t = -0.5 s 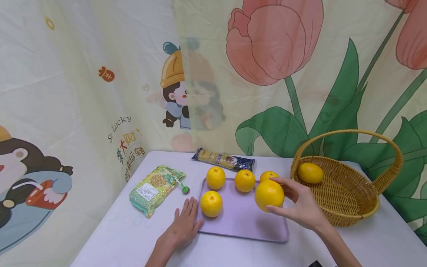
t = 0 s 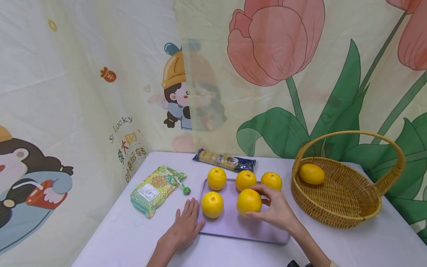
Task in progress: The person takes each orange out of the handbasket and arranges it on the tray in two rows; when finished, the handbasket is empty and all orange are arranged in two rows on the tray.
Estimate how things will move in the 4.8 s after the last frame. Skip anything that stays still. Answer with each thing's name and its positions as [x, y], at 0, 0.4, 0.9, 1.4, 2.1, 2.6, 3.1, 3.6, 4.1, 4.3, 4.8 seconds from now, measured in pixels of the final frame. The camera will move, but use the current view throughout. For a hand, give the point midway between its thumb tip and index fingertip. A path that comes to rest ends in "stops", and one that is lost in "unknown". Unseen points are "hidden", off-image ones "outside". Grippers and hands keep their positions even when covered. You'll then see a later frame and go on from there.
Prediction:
right hand: [247, 202] [244, 206] [241, 204] [240, 203] [242, 205] [243, 205] [278, 198] [306, 175] [308, 167] [309, 166] [313, 172]

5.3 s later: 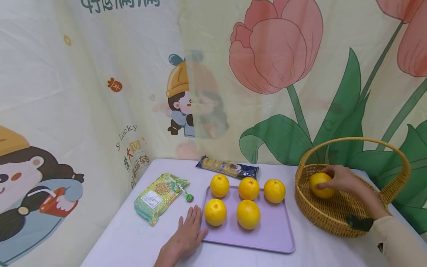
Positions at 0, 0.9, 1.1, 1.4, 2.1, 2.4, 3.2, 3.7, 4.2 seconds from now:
orange: [322, 185] [328, 176] [323, 174] [313, 173] [286, 189] [285, 199] [283, 222] [287, 225] [288, 222]
right hand: [320, 181] [326, 170] [323, 168] [314, 168] [286, 182] [284, 195] [281, 217] [284, 220] [285, 216]

